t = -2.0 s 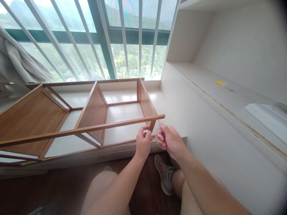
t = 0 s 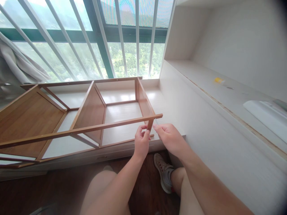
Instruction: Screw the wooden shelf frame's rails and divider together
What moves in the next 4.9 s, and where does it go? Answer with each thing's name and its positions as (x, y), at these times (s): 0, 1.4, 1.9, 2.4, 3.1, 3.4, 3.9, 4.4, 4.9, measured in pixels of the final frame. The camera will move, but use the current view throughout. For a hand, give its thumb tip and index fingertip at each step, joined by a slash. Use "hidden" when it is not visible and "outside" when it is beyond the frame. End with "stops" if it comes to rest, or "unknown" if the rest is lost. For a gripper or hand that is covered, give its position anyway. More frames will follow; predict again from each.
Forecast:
small metal hex key: (156, 123) (165, 125) (155, 126) hidden hidden hidden hidden hidden hidden
small dark screw: (230, 88) (230, 88) (230, 88) (230, 88) hidden hidden hidden hidden (164, 133)
left hand: (149, 130)/(148, 129) (149, 134)/(151, 133) (148, 135)/(150, 127) (147, 135)/(151, 128) (146, 139)/(146, 134) (146, 140)/(146, 135) (146, 139)/(148, 136) (147, 138)/(148, 135) (146, 136)/(147, 136)
right hand: (154, 126)/(158, 140) (162, 129)/(156, 134) (154, 129)/(149, 130) unknown

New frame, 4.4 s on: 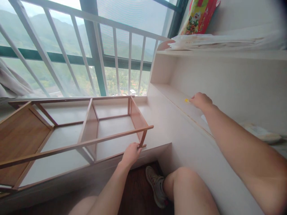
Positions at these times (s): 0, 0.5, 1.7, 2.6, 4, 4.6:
small dark screw: hidden (155, 142) (143, 151) (143, 149) hidden hidden
right hand: (190, 102)/(193, 102) (155, 143)/(157, 145) (143, 151)/(143, 153) (144, 150)/(144, 150) (143, 150)/(143, 149) (144, 148)/(143, 149)

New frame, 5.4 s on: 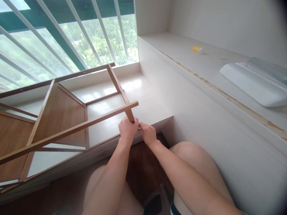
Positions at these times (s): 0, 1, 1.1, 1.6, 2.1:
left hand: (134, 118)/(133, 122) (133, 126)/(132, 130) stops
right hand: (138, 128)/(137, 125) (136, 135)/(135, 142) (138, 134)/(134, 142) (136, 135)/(135, 138) (136, 135)/(135, 138)

